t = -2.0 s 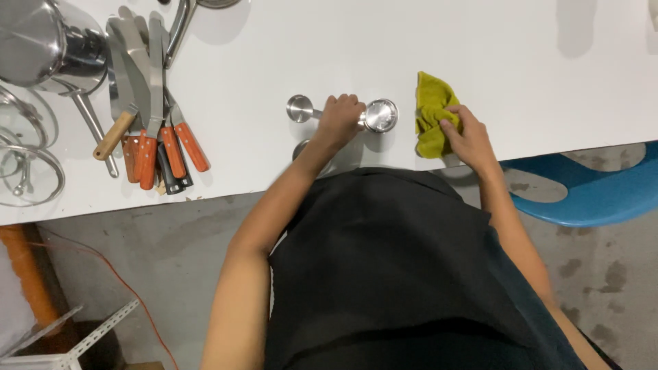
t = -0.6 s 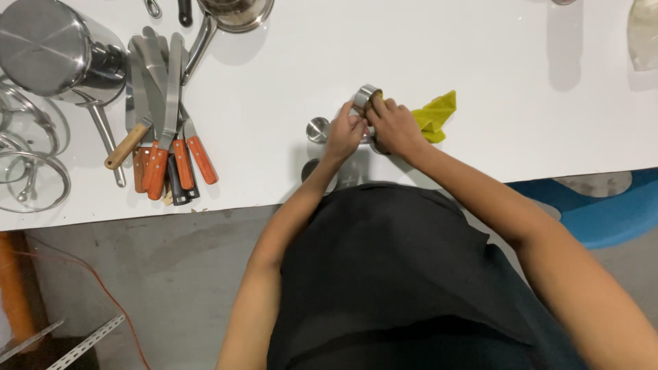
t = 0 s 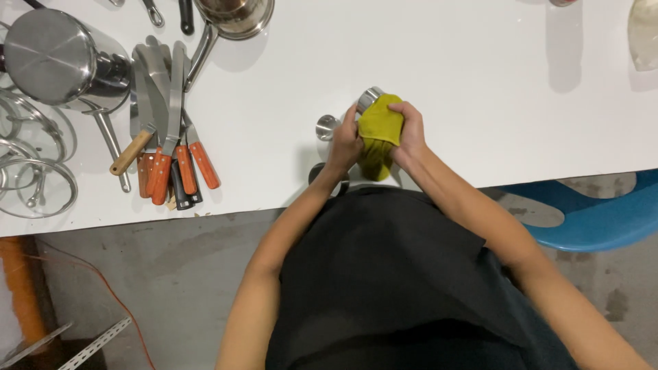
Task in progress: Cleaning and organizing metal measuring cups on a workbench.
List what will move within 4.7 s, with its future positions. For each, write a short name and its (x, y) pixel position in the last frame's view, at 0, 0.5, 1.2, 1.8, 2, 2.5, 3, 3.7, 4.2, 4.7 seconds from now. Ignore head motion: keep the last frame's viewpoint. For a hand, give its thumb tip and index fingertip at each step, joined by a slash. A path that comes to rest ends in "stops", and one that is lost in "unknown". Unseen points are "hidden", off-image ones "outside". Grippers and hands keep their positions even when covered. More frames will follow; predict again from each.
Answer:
yellow-green cloth: (379, 132) (372, 140) (379, 143) (373, 141) (376, 145) (436, 106) (382, 113) (387, 151) stops
left hand: (360, 126)/(357, 99) (368, 124)/(358, 106) (362, 129)/(362, 110) (364, 125)/(358, 100) (364, 127)/(358, 99) (362, 117)/(358, 105) (362, 117)/(366, 118) (368, 121)/(371, 115) (372, 115)/(378, 101) (368, 115)/(362, 107)
right hand: (388, 106)/(373, 100) (371, 136)/(363, 112) (385, 138)/(367, 119) (375, 124)/(377, 102) (375, 124)/(379, 113) (465, 100)/(447, 83) (378, 128)/(378, 104) (387, 109)/(373, 135) (389, 106)/(380, 117) (401, 104)/(383, 119)

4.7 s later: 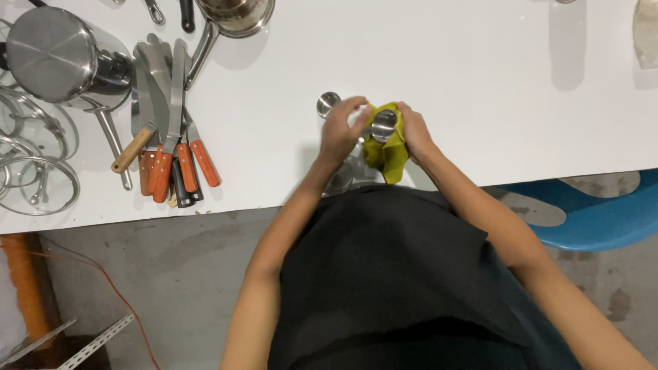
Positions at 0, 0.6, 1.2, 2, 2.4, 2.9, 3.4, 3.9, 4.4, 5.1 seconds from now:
yellow-green cloth: (389, 146) (380, 118) (380, 120) (382, 136) (408, 135) (444, 123) (378, 111) (389, 147) (389, 133) (387, 141)
left hand: (369, 113)/(363, 106) (358, 106)/(361, 94) (372, 119)/(362, 99) (380, 136)/(375, 135) (366, 127)/(361, 129) (354, 121)/(356, 119) (360, 141)/(366, 129) (354, 125)/(357, 119) (363, 129)/(365, 120) (380, 143)/(370, 128)
right hand: (403, 102)/(384, 117) (374, 137)/(379, 105) (394, 95)/(367, 93) (387, 98)/(369, 110) (435, 117)/(422, 117) (459, 112)/(438, 107) (373, 105)/(372, 106) (406, 140)/(396, 144) (385, 120)/(359, 128) (391, 106)/(370, 129)

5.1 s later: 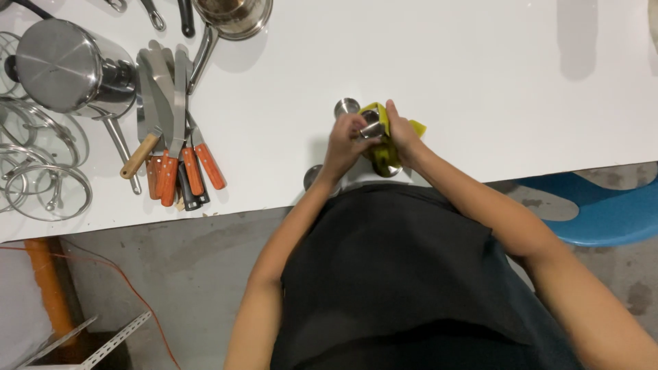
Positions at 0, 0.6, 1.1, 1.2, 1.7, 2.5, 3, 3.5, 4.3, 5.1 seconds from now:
linked set of steel measuring cups: (358, 140) (354, 142) (355, 146) (357, 146) (361, 146) (359, 151) (363, 147) (352, 148) (349, 152) (337, 144)
yellow-green cloth: (389, 139) (419, 129) (408, 123) (404, 116) (419, 122) (415, 131) (423, 147) (396, 155) (380, 151) (373, 145)
left hand: (381, 141)/(371, 126) (375, 141)/(369, 118) (373, 133)/(356, 100) (375, 133)/(360, 104) (376, 105)/(375, 103) (374, 106)/(383, 122) (385, 113)/(388, 120) (361, 104)/(367, 119) (343, 136)/(349, 133) (349, 138)/(352, 144)
right hand: (392, 103)/(371, 126) (429, 121)/(428, 108) (422, 117)/(423, 105) (401, 131)/(398, 124) (394, 143)/(386, 118) (386, 140)/(378, 129) (446, 129)/(431, 121) (377, 158)/(380, 129) (362, 169)/(353, 153) (360, 149)/(356, 137)

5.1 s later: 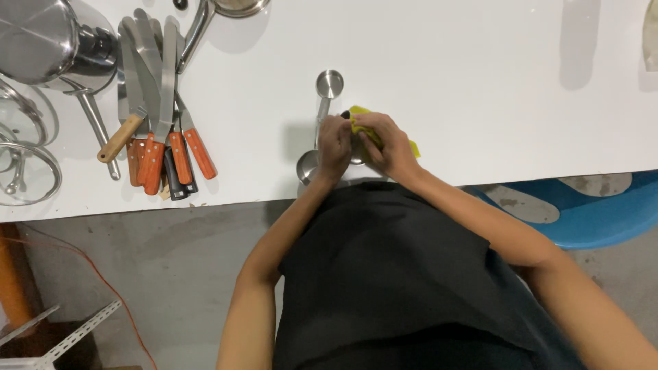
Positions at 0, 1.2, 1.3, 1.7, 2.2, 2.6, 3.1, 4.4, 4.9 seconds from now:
linked set of steel measuring cups: (333, 129) (341, 138) (340, 137) (337, 129) (335, 127) (336, 127) (330, 125) (330, 113) (340, 113)
yellow-green cloth: (374, 132) (373, 149) (369, 150) (381, 148) (377, 133) (373, 137) (394, 111) (358, 149) (478, 133)
left hand: (347, 123)/(348, 131) (351, 126)/(354, 129) (347, 122)/(353, 126) (326, 100)/(341, 113) (350, 91)/(356, 91) (345, 96)/(351, 97) (321, 140)/(327, 129) (346, 115)/(349, 110) (380, 99)/(373, 92)
right hand: (359, 135)/(357, 122) (357, 117)/(351, 127) (357, 119)/(349, 132) (382, 118)/(367, 126) (375, 117)/(373, 111) (367, 120)/(364, 124) (422, 99)/(400, 85) (355, 114)/(353, 138) (510, 104)/(491, 106)

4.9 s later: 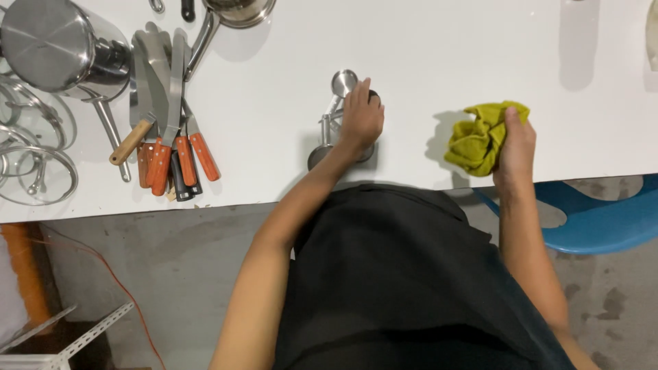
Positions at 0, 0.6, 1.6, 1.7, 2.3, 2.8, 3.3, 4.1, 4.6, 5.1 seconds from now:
linked set of steel measuring cups: (344, 121) (346, 126) (348, 122) (347, 120) (345, 116) (343, 117) (331, 117) (335, 116) (342, 115) (338, 121)
yellow-green cloth: (481, 139) (420, 136) (455, 115) (452, 113) (456, 123) stops
left hand: (384, 106)/(377, 100) (423, 119)/(432, 120) (338, 142)/(324, 140) (330, 141)/(322, 139) (341, 81)/(332, 72) (314, 82)/(305, 69) (294, 104)/(284, 98) (317, 101)/(322, 78) (302, 93)/(302, 77) (291, 84)/(296, 84)
right hand: (514, 109)/(494, 112) (405, 131)/(419, 124) (464, 126)/(486, 114) (466, 116)/(493, 97) (382, 106)/(396, 92) (389, 92)/(397, 91) (353, 62)/(357, 58) (378, 80)/(379, 74) (396, 113)/(401, 96) (386, 141)/(391, 132)

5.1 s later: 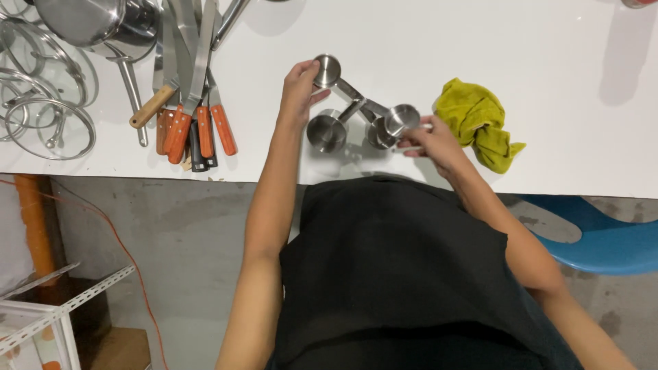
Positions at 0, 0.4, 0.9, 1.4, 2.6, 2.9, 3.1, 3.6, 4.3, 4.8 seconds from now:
yellow-green cloth: (476, 121) (476, 121) (476, 121) (474, 135) (508, 148) (479, 138) (469, 141) (501, 139) (432, 115) (425, 122)
left hand: (316, 63)/(321, 64) (308, 78)/(311, 80) (307, 94)/(299, 87) (377, 133)/(375, 124) (389, 121)/(384, 100) (399, 95)/(396, 102) (399, 81)/(400, 109) (385, 70)/(396, 87) (393, 81)/(397, 103) (402, 89)/(404, 107)
right hand: (405, 132)/(411, 124) (407, 98)/(410, 89) (426, 99)/(431, 81) (512, 135)/(511, 133) (532, 140)/(512, 130) (508, 130)/(493, 124) (520, 140)/(528, 142) (491, 130)/(484, 132) (399, 140)/(404, 118) (387, 138)/(387, 125)

